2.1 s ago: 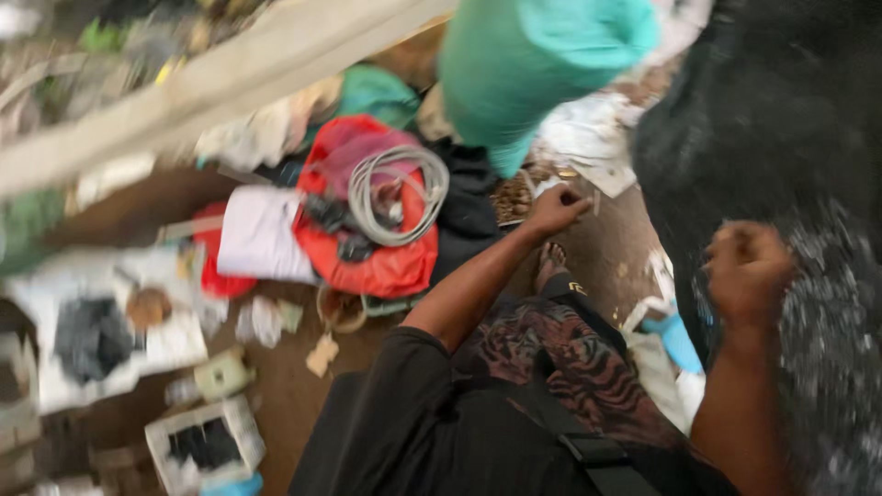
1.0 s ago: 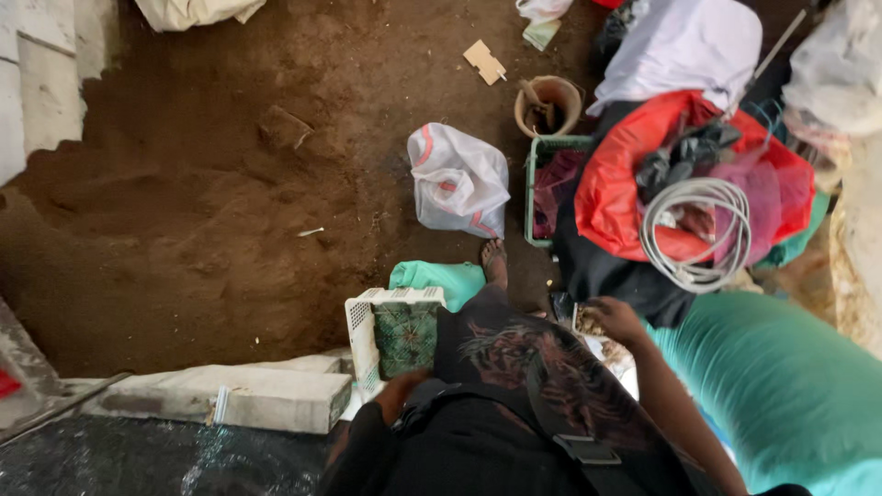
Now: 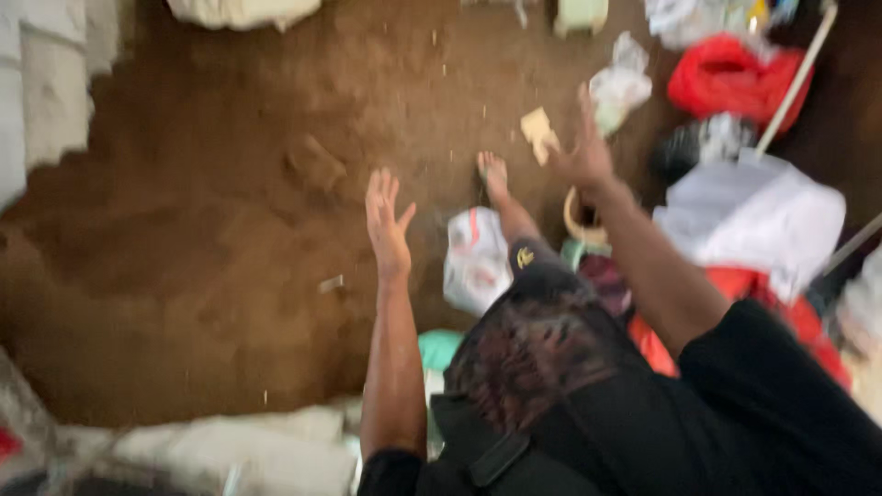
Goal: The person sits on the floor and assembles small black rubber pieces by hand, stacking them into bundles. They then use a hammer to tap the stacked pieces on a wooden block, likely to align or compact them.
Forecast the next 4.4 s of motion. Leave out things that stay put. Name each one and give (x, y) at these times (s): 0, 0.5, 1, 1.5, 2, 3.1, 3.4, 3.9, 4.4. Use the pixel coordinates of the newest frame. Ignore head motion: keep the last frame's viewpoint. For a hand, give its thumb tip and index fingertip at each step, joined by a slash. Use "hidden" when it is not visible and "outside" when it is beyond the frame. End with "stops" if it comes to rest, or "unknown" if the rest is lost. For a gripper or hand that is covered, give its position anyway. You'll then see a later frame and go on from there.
left hand: (381, 194)/(377, 171) outside outside outside outside outside outside outside outside
right hand: (538, 144)/(581, 76) outside outside outside outside outside outside outside outside

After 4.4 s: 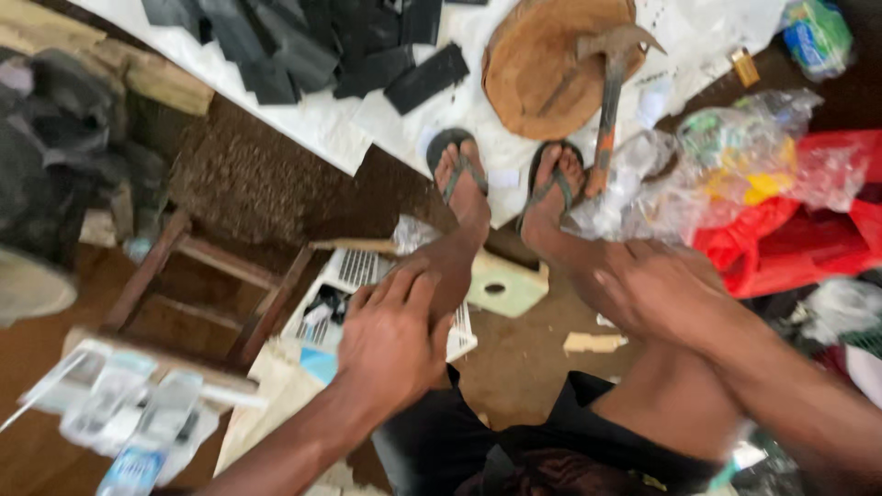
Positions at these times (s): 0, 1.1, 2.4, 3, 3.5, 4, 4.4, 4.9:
claw hammer with orange handle: (609, 106) (609, 106) (594, 63) (572, 86) stops
crumpled wad of clear plastic scraps: hidden hidden hidden outside outside (735, 14) (594, 124) hidden
left hand: (445, 322)/(429, 274) (513, 146)/(503, 101) (527, 43)/(523, 24) (582, 149)/(606, 126) (561, 149)/(579, 137) (575, 150)/(591, 92) (587, 131)/(608, 106) (544, 157)/(551, 148)
right hand: (605, 281)/(621, 264) (701, 158)/(725, 126) (558, 78)/(566, 83) (703, 24)/outside outside (705, 59)/(724, 12) (599, 124)/(603, 99) (705, 10)/outside

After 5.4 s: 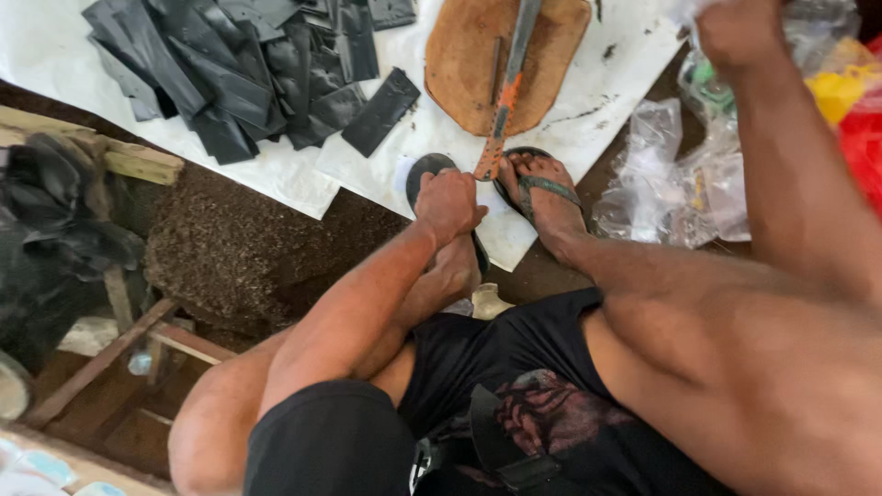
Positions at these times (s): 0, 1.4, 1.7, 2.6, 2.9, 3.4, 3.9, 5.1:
crumpled wad of clear plastic scraps: hidden (589, 226) (615, 203) (629, 220) (616, 276) (634, 236) (719, 238) outside
small clear plastic bag: hidden (697, 307) (697, 307) (697, 307) (697, 307) (697, 307) (697, 307) (857, 312)
left hand: (479, 213)/(464, 195) (569, 179)/(566, 172) (559, 164)/(562, 147) (596, 191)/(602, 188) (586, 199)/(595, 187) (606, 193)/(614, 181) (644, 196)/(665, 184) (769, 185)/(793, 172)

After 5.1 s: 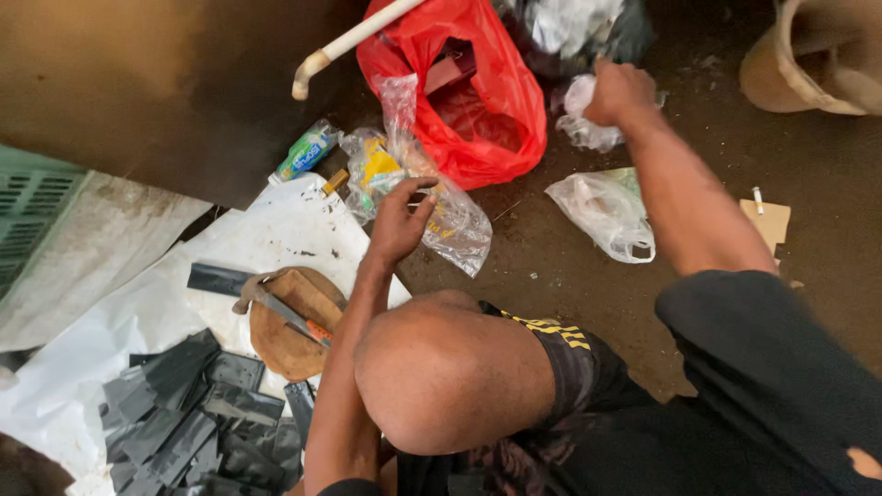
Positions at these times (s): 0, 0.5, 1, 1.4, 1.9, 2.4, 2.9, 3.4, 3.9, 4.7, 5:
black plastic trash bag: (576, 30) (591, 140) (591, 174) (582, 177) (591, 165) (591, 155) (593, 145) (588, 78) stops
crumpled wad of clear plastic scraps: (586, 117) (565, 233) (562, 269) (578, 170) hidden hidden hidden hidden (587, 52) stops
small clear plastic bag: (593, 134) (568, 249) (573, 283) (576, 180) hidden hidden hidden hidden hidden hidden hidden
clear plastic cup: hidden (534, 99) (536, 130) (527, 134) (534, 146) (535, 136) (466, 122) hidden hidden hidden hidden
left hand: (435, 198)/(435, 180) (484, 185)/(483, 162) (537, 182)/(541, 117) (537, 166)/(535, 152) (547, 185)/(546, 175) (541, 172)/(550, 128) (541, 201)/(554, 141) (466, 253)/(467, 219) (446, 236)/(435, 195) (416, 234)/(392, 203) (424, 231)/(407, 202)
right hand: (589, 107)/(596, 64) (585, 238)/(590, 227) (591, 269)/(578, 247) (593, 187)/(612, 152) (520, 171)/(519, 150) (563, 177)/(564, 148) (564, 133)/(569, 128) (575, 23)/(588, 31) (470, 71)/(456, 60) (437, 141)/(431, 111) (447, 118)/(457, 82)

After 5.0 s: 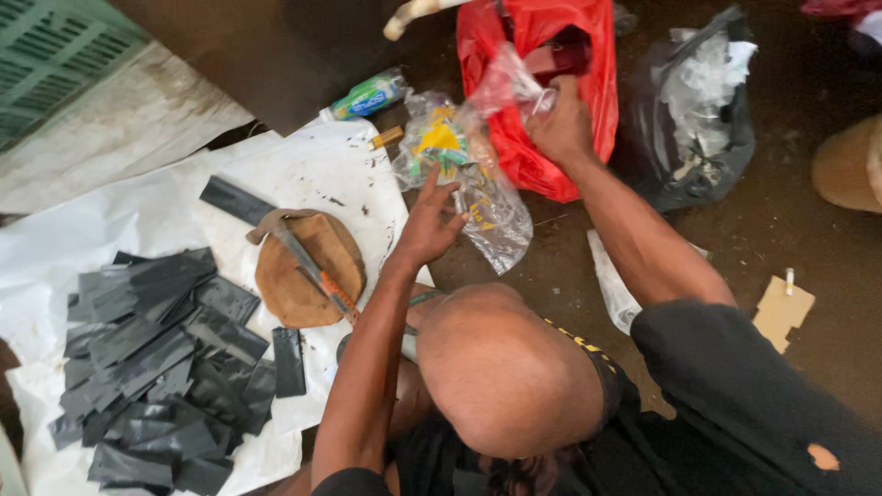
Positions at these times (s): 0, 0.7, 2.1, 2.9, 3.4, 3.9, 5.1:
stack of flat black pieces: hidden hidden hidden hidden hidden (532, 81) (189, 287)
clear plastic wrapper with white label: hidden hidden hidden hidden hidden (543, 69) (174, 277)
red plastic bag: (540, 94) (540, 94) (540, 94) (513, 85) (492, 86) (451, 190) (451, 190)
left hand: (469, 215)/(460, 181) (457, 221)/(449, 198) (230, 266)/(223, 264) (375, 210)/(371, 198) (336, 231)/(329, 221) (295, 235)/(291, 222) (243, 279)/(177, 263)
right hand: (528, 108)/(552, 75) (679, 101)/(696, 81) (344, 212)/(346, 205) (570, 30)/(561, 2) (515, 26)/outside (545, 123)/(528, 90) (224, 292)/(206, 254)

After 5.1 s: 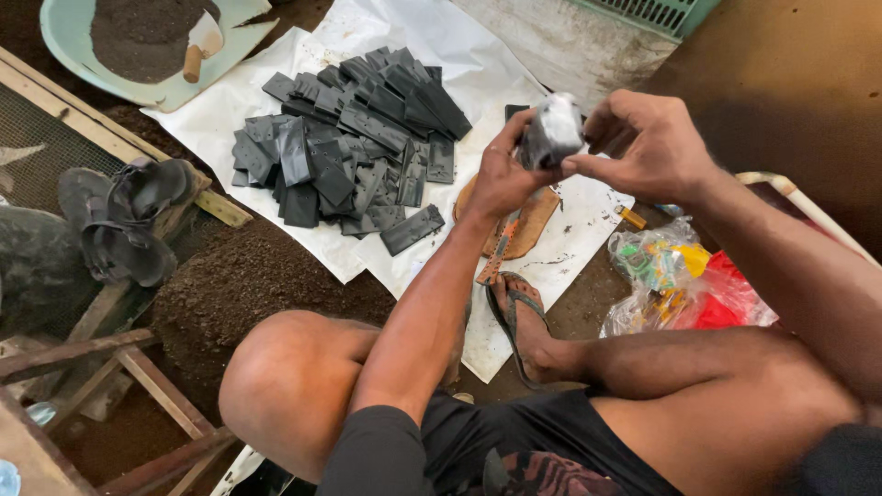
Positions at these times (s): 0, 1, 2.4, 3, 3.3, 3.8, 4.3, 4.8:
stack of flat black pieces: (551, 134) (531, 164) (553, 163) (555, 165) (557, 166) (548, 162) (559, 186) (577, 208)
clear plastic wrapper with white label: (558, 121) (525, 152) (555, 153) (564, 156) (561, 154) (557, 151) (584, 153) (604, 179)
left hand: (570, 167)/(549, 117) (539, 131)/(538, 139) (554, 143)/(558, 140) (567, 166)/(570, 138) (567, 159)/(570, 140) (564, 176)/(558, 157) (553, 194)/(555, 174) (541, 207)/(559, 149)
right hand: (578, 160)/(598, 136) (566, 180)/(571, 176) (572, 172)/(568, 181) (575, 168)/(583, 170) (575, 169)/(581, 161) (571, 175)/(573, 169) (604, 142)/(603, 137) (614, 144)/(624, 154)

